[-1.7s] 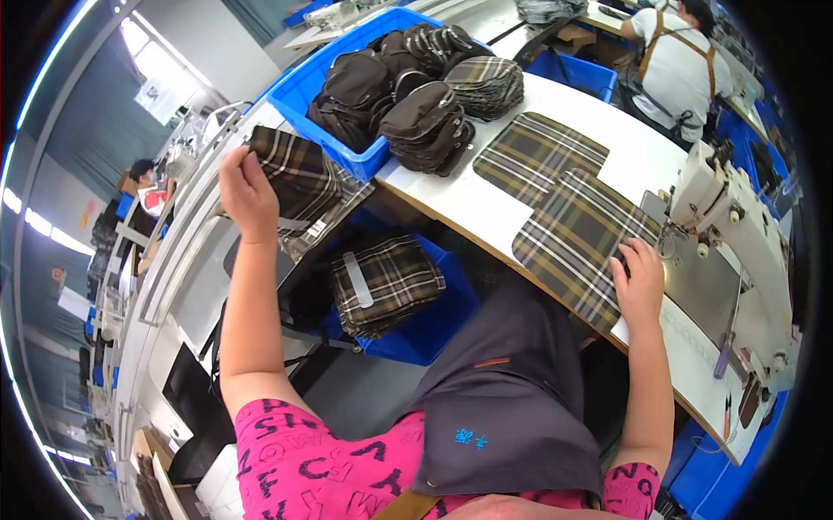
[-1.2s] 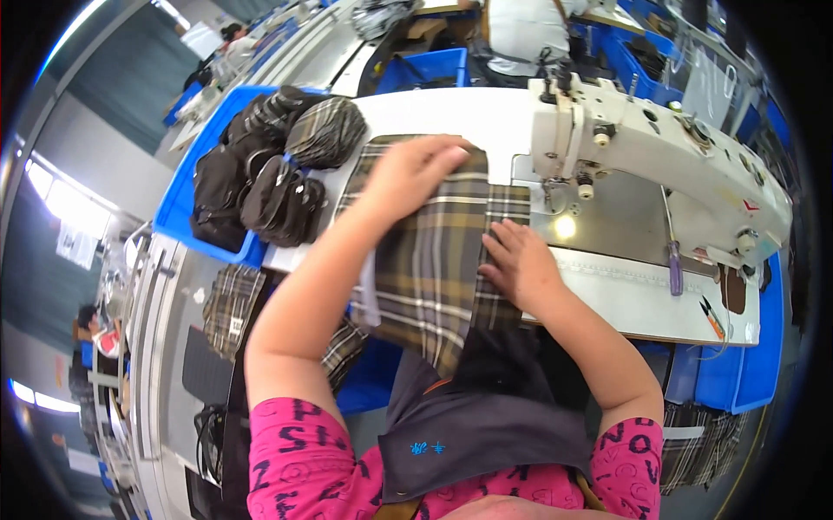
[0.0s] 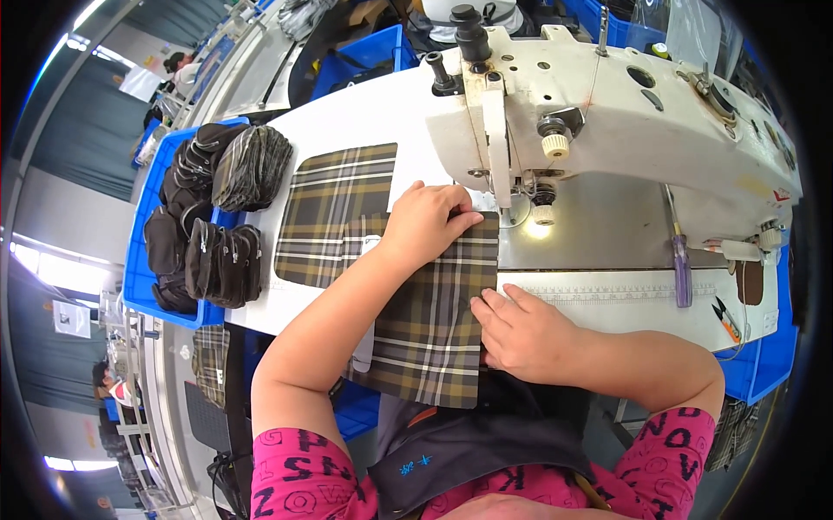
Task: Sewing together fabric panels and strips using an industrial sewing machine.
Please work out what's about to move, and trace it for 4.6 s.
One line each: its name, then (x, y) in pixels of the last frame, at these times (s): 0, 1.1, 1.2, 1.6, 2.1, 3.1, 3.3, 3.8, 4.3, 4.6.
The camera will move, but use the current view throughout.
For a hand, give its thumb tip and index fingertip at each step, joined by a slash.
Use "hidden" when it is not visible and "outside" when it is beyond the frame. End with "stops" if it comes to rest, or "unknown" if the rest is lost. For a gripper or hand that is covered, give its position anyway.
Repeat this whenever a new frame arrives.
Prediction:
plaid panel with white strip: (423, 312) (430, 310) (431, 310) (434, 309) (434, 300) (434, 279) (432, 267) (431, 237) (434, 210) (428, 200)
left hand: (477, 216)/(458, 215) (492, 250)/(501, 220) (493, 248)/(501, 218) (493, 246)/(503, 215) (487, 266)/(499, 233) (481, 320)/(502, 286) (481, 305)/(501, 272) (484, 265)/(499, 235) (485, 228)/(491, 204) (486, 232)/(490, 204)
right hand: (492, 357)/(491, 324) (510, 344)/(506, 321) (512, 350)/(512, 319) (515, 339)/(512, 318) (515, 349)/(514, 322) (517, 360)/(518, 336) (509, 352)/(513, 329) (502, 335)/(516, 306) (503, 305)/(516, 269) (504, 295)/(516, 259)

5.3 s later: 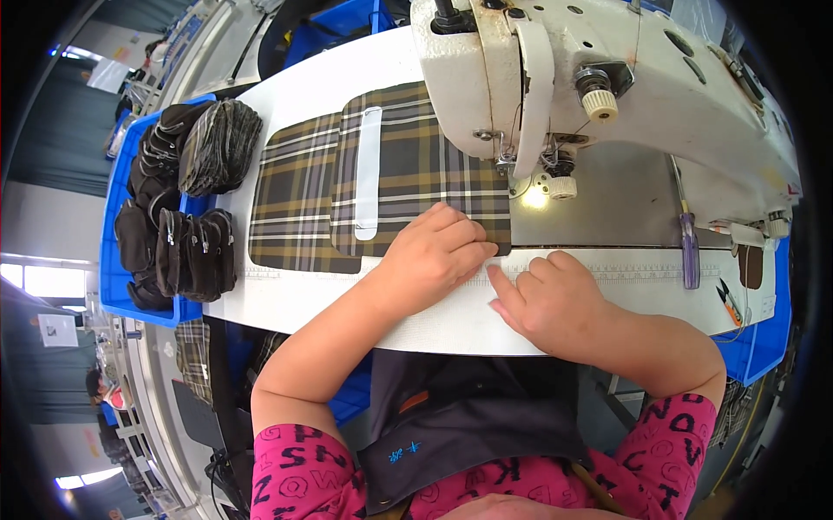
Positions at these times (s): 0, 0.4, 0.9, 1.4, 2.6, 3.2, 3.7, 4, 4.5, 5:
plaid panel with white strip: (416, 169) (414, 168) (409, 156) (406, 127) (403, 122) (421, 266) (401, 349) (303, 361) (301, 359) (264, 386)
left hand: (476, 265)/(488, 250) (483, 248)/(502, 216) (483, 230)/(502, 193) (482, 191)/(482, 158) (482, 175)/(481, 156) (496, 376)/(506, 328) (370, 359)/(378, 343) (273, 375)/(281, 370) (260, 384)/(259, 390) (348, 277)/(332, 268)
right hand: (504, 308)/(499, 275) (531, 285)/(509, 252) (533, 264)/(512, 232) (535, 241)/(514, 202) (537, 240)/(515, 207) (503, 264)/(489, 220) (473, 343)/(437, 300) (454, 332)/(419, 296) (445, 329)/(412, 292) (478, 245)/(461, 231)

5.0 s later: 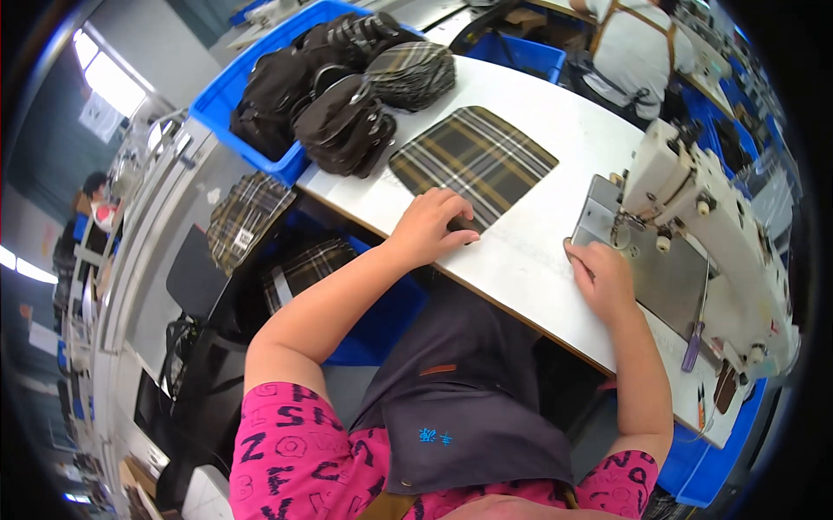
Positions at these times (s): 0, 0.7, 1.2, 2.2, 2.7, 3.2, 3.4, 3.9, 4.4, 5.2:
plaid fabric panel: (472, 162) (505, 187) (505, 181) (444, 135) (451, 150) stops
plaid fabric panel: hidden hidden (522, 241) (515, 224) (527, 233) (537, 232) (532, 232) (535, 230) (528, 230) (587, 240)
plaid panel with white strip: hidden hidden hidden hidden hidden (249, 212) (247, 210) (255, 207) (228, 177) (517, 253)
left hand: (471, 232)/(464, 217) (503, 228)/(497, 235) (497, 223)/(497, 227) (456, 177)/(449, 171) (289, 204)/(273, 198) (267, 219)/(267, 223) (246, 212)/(252, 216) (269, 222)/(267, 226) (199, 173)/(189, 177) (564, 200)/(547, 185)
right hand: (576, 264)/(571, 249) (570, 252)/(564, 245) (542, 264)/(542, 243) (550, 276)/(555, 237) (570, 264)/(576, 234) (579, 257)/(584, 233) (575, 255)/(579, 230) (578, 256)/(584, 232) (573, 258)/(579, 236) (556, 298)/(563, 275)

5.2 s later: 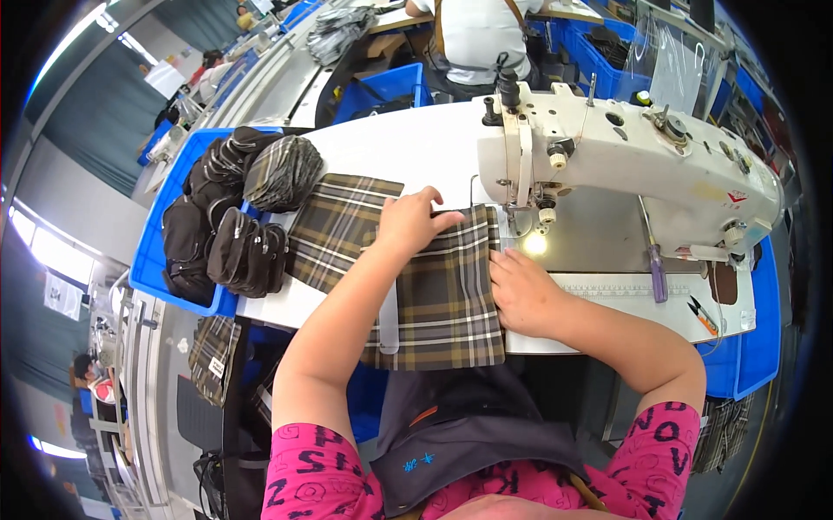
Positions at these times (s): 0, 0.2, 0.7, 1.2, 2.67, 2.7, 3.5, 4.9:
plaid panel with white strip: (436, 289) (440, 305) (438, 309) (440, 309) (444, 306) (443, 306) (444, 290) (447, 259)
left hand: (456, 217)/(436, 211) (484, 235)/(467, 223) (478, 231)/(469, 227) (483, 230)/(471, 230) (492, 253)/(504, 230) (492, 253)/(504, 230) (487, 305)/(497, 286) (489, 286)/(505, 260)
right hand: (492, 309)/(489, 285) (500, 323)/(495, 296) (501, 347)/(503, 316) (506, 337)/(506, 315) (513, 340)/(515, 312) (514, 338)/(515, 311) (511, 355)/(510, 324) (512, 337)/(519, 317)

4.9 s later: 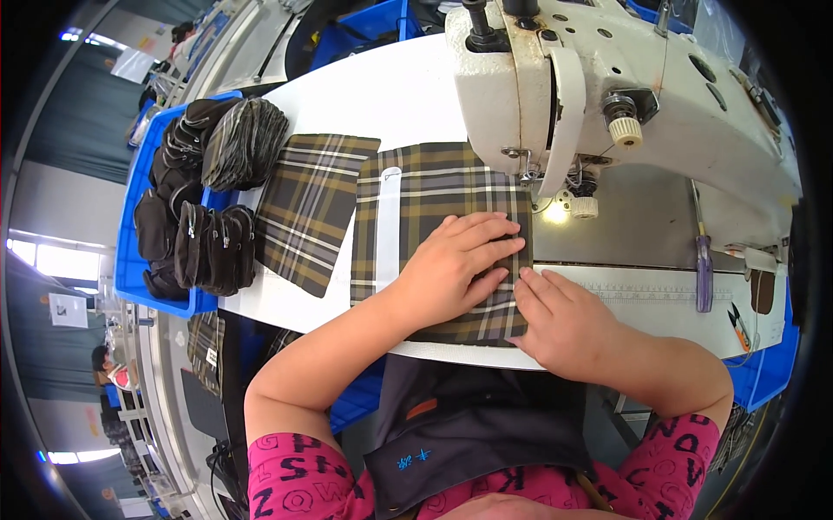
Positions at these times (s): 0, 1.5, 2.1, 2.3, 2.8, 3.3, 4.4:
plaid panel with white strip: (442, 240) (448, 180) (446, 179) (444, 177) (440, 159) (438, 136) (433, 131)
left hand: (498, 274)/(520, 243) (495, 272)/(514, 258) (488, 276)/(512, 262) (481, 275)/(513, 261) (481, 242)/(515, 232) (478, 207)/(512, 197) (476, 200)/(509, 186)
right hand: (524, 341)/(534, 317) (512, 318)/(518, 276) (542, 299)/(526, 265) (549, 296)/(530, 262) (550, 269)/(531, 234) (554, 251)/(535, 217) (553, 245)/(533, 218)

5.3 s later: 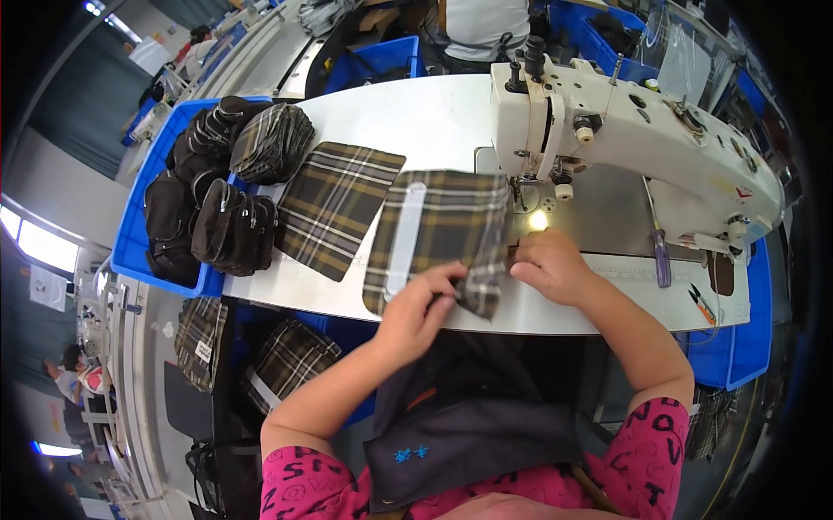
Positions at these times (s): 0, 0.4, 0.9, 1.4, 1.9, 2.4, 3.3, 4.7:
plaid fabric panel: (333, 205) (333, 205) (333, 205) (347, 185) (346, 203) (434, 239) (436, 237) (496, 227)
plaid panel with white strip: (439, 240) (506, 319) (698, 422) (682, 436) stops
plaid panel with white strip: hidden hidden hidden hidden hidden hidden (199, 327) (425, 267)
left hand: (449, 299)/(448, 293) (446, 336)/(445, 311) (361, 233)/(357, 211) (341, 236)/(337, 235) (359, 229)/(357, 231) (315, 283)/(313, 278) (205, 320)/(205, 320) (465, 198)/(452, 191)
right hand: (507, 275)/(512, 257) (537, 331)/(528, 317) (692, 433)/(694, 424) (696, 444)/(705, 446) (582, 339)/(580, 325) (473, 284)/(466, 256) (481, 279)/(476, 251) (493, 302)/(491, 271)

